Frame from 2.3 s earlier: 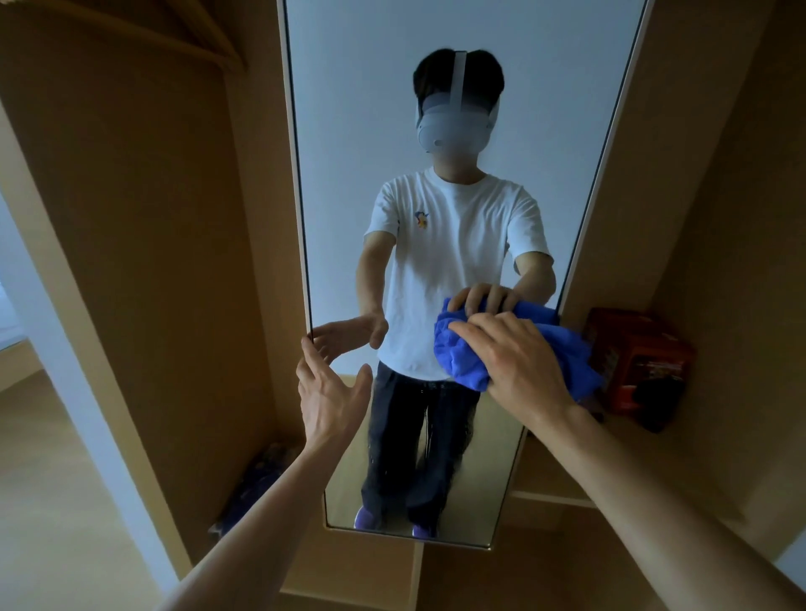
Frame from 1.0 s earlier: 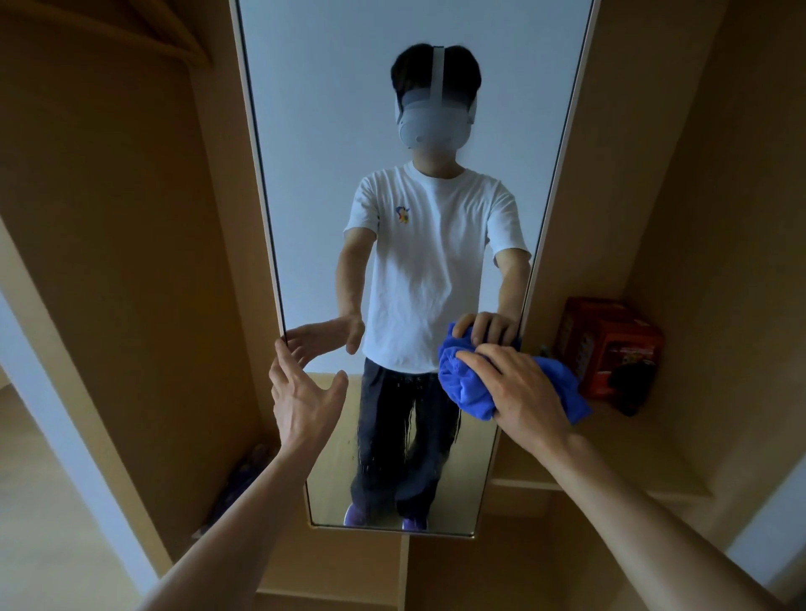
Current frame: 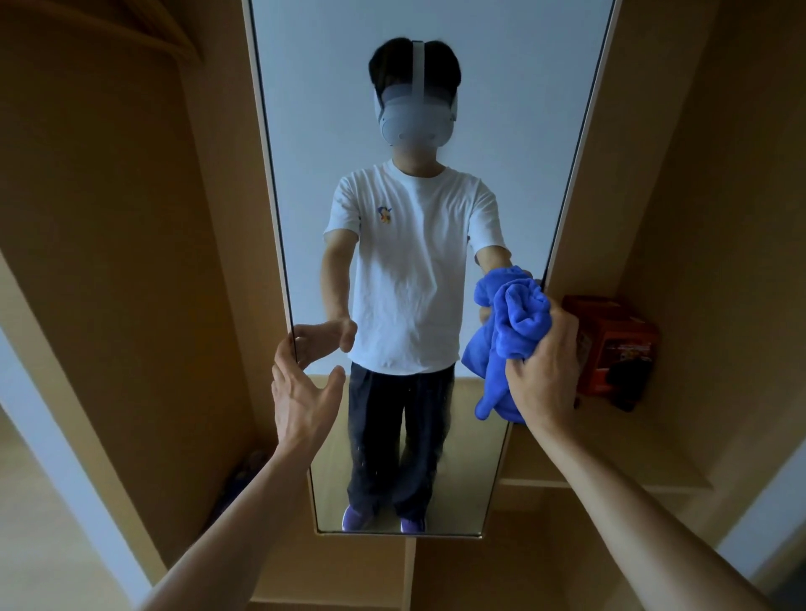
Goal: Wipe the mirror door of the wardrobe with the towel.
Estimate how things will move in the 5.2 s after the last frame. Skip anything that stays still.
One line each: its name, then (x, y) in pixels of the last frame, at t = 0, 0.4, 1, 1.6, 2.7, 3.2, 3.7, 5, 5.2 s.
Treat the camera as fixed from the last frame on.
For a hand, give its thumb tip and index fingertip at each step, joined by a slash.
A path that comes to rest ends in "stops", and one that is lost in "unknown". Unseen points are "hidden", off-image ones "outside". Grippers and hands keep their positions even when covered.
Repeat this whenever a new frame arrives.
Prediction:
blue towel: (516, 343) (456, 346) (360, 346) (293, 350) (360, 424) (361, 395) (374, 427) (447, 393) (453, 386)
left hand: (338, 367)/(289, 336) (328, 381)/(292, 337) (301, 391)/(295, 331) (273, 357)/(285, 339) (273, 367)/(298, 366) (277, 387)/(294, 374) (300, 408)/(298, 379) (347, 426)/(295, 393) (348, 425)/(294, 393)
right hand: (518, 316)/(521, 311) (452, 327)/(462, 318) (364, 348)/(377, 304) (298, 354)/(302, 315) (330, 452)/(315, 404) (334, 411)/(317, 364) (343, 430)/(328, 399) (421, 413)/(396, 365) (425, 404)/(402, 356)

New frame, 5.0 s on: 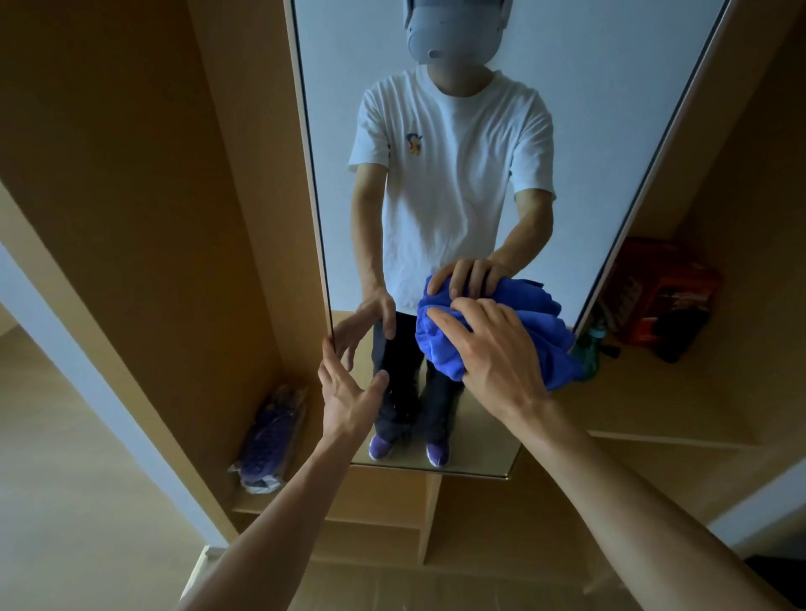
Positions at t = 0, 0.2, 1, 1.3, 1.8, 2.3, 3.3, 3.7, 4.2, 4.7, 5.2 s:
blue towel: (495, 341) (503, 334) (528, 365) (557, 329) (548, 378) (550, 362) (496, 352) (395, 346) (337, 362) (401, 356) (394, 403)
left hand: (382, 371)/(327, 336) (383, 371)/(326, 335) (381, 376)/(325, 339) (383, 375)/(326, 340) (381, 378)/(325, 342) (379, 379)/(329, 340) (369, 383)/(334, 341) (359, 392)/(333, 343) (328, 363)/(340, 345) (313, 361)/(331, 345) (313, 362)/(331, 349)
right hand: (464, 361)/(439, 310) (469, 352)/(447, 300) (499, 375)/(471, 332) (530, 339)/(505, 290) (522, 394)/(493, 353) (553, 375)/(563, 325) (496, 342)/(503, 342) (397, 355)/(410, 322) (337, 366)/(347, 324) (383, 356)/(373, 318) (367, 415)/(351, 375)

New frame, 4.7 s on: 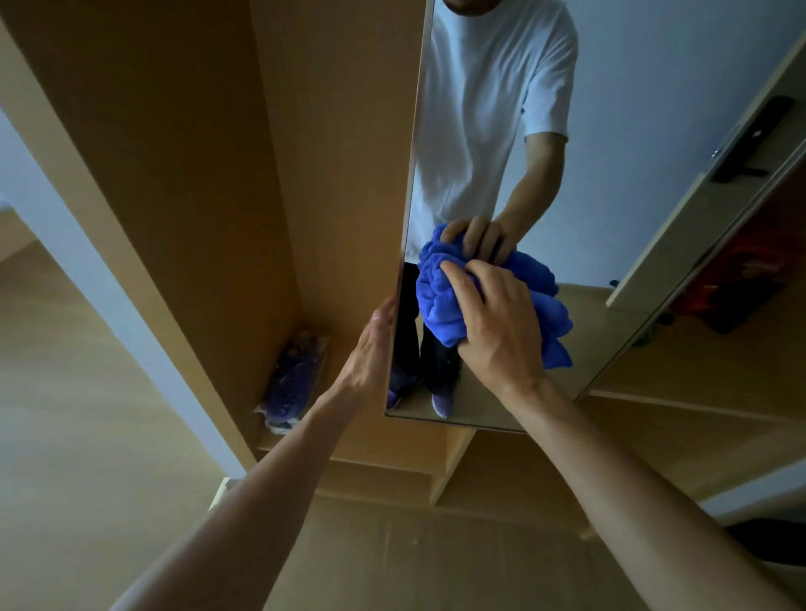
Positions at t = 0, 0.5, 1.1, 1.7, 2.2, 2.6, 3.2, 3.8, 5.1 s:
blue towel: (485, 309) (456, 358) (483, 334) (498, 387) (546, 349) (548, 377) (593, 356) (585, 391) (586, 392)
left hand: (382, 309)/(392, 293) (378, 310)/(391, 297) (387, 322)/(390, 305) (404, 365)/(395, 316) (431, 372)/(389, 324) (427, 378)/(386, 327) (431, 379)/(384, 333) (429, 383)/(382, 336) (440, 388)/(387, 337)
right hand: (463, 308)/(455, 265) (425, 368)/(411, 326) (455, 337)/(443, 291) (469, 399)/(451, 361) (516, 363)/(503, 311) (517, 384)/(497, 348) (561, 358)/(543, 322) (553, 393)/(534, 368) (585, 400)/(591, 371)

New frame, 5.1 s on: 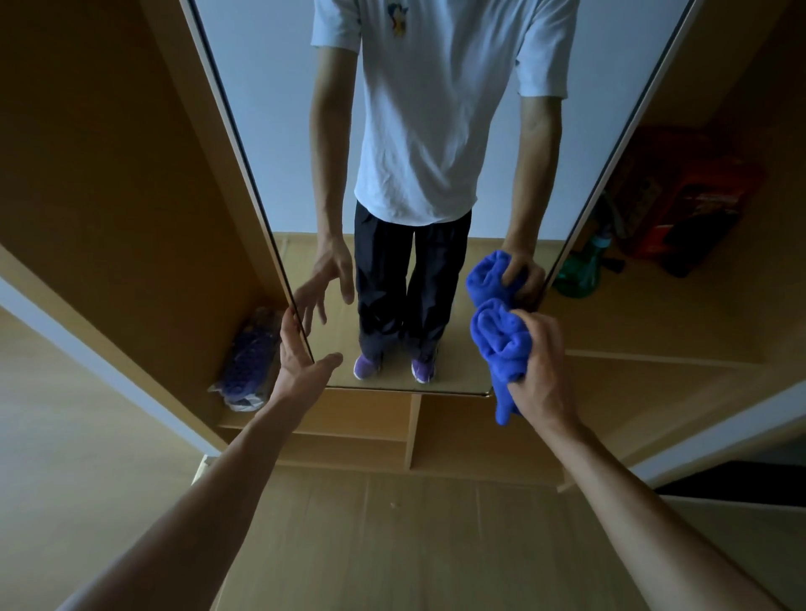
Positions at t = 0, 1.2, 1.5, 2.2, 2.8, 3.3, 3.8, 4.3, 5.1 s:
blue towel: (502, 349) (356, 325) (306, 326) (349, 330) (348, 335) (357, 337) (358, 343) (362, 380) (384, 361)
left hand: (343, 355)/(290, 305) (315, 367)/(294, 314) (312, 345)/(300, 309) (304, 366)/(300, 315) (311, 364)/(300, 320) (311, 357)/(303, 319) (298, 352)/(302, 322) (292, 346)/(303, 328) (308, 370)/(299, 336)
right hand: (502, 357)/(507, 327) (349, 335)/(373, 293) (310, 334)/(317, 292) (331, 340)/(323, 296) (328, 350)/(314, 301) (331, 337)/(312, 305) (322, 334)/(307, 313) (333, 379)/(316, 358) (354, 356)/(327, 331)

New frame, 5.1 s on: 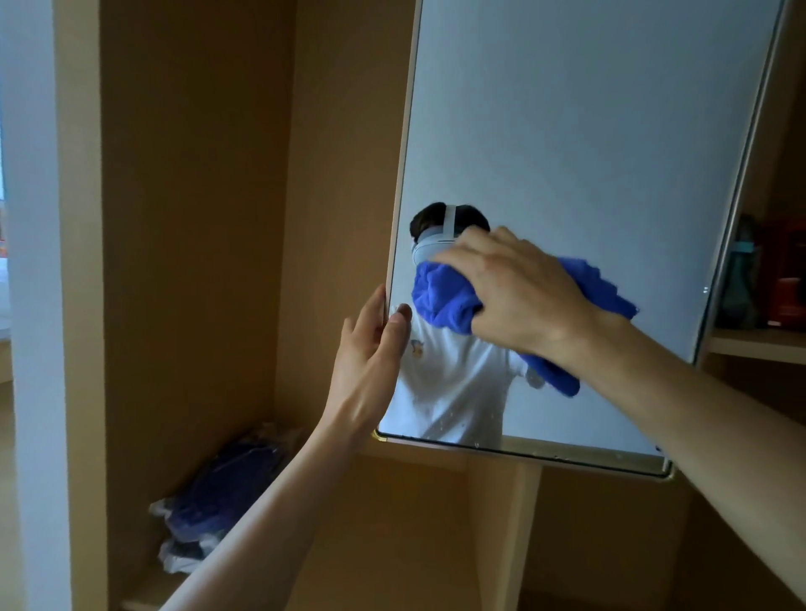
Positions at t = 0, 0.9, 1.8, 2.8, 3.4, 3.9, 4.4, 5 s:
blue towel: (516, 309) (573, 271) (618, 341) (649, 397) (697, 296) (686, 404) (706, 382) (657, 366)
left hand: (397, 312)/(389, 275) (420, 339)/(379, 292) (441, 354)/(382, 303) (449, 340)/(382, 290) (446, 343)/(383, 288) (444, 346)/(381, 293) (436, 344)/(382, 290) (447, 347)/(384, 292)
right hand: (470, 298)/(435, 258) (533, 258)/(493, 213) (575, 329)/(531, 277) (602, 405)/(573, 357) (678, 283)/(647, 230) (657, 406)/(636, 348) (698, 318)/(690, 312) (662, 339)/(682, 320)

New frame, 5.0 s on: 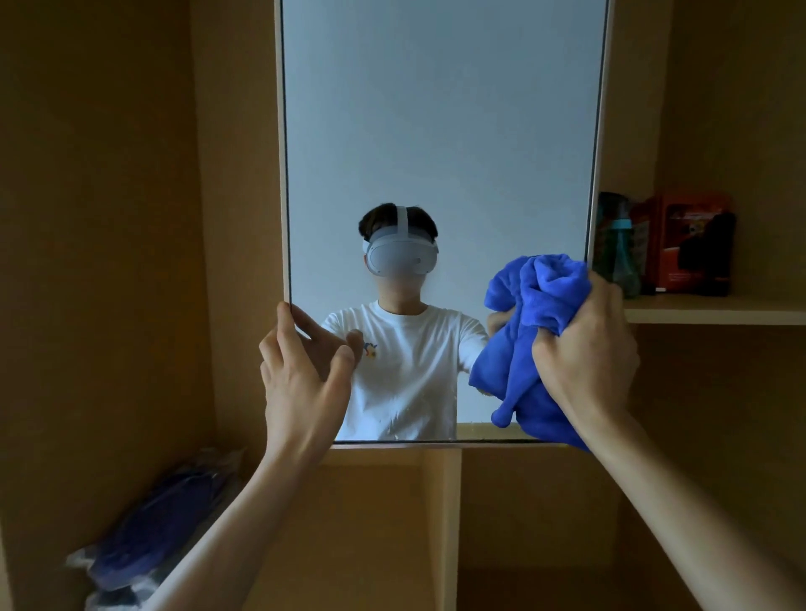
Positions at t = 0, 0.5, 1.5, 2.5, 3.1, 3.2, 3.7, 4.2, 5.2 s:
blue towel: (539, 340) (402, 345) (320, 353) (367, 451) (404, 385) (408, 397) (436, 452) (468, 378) (512, 385)
left hand: (345, 347)/(282, 300) (328, 344)/(280, 297) (256, 349)/(302, 358) (257, 367)/(298, 364) (275, 388)/(303, 391) (280, 391)/(305, 392) (310, 419)/(303, 392) (322, 425)/(304, 389) (354, 427)/(280, 392)
right hand: (544, 315)/(552, 296) (398, 329)/(420, 278) (307, 336)/(292, 294) (311, 469)/(297, 438) (368, 388)/(348, 347) (374, 403)/(352, 363) (397, 454)/(371, 420) (432, 379)/(410, 340) (477, 380)/(459, 343)

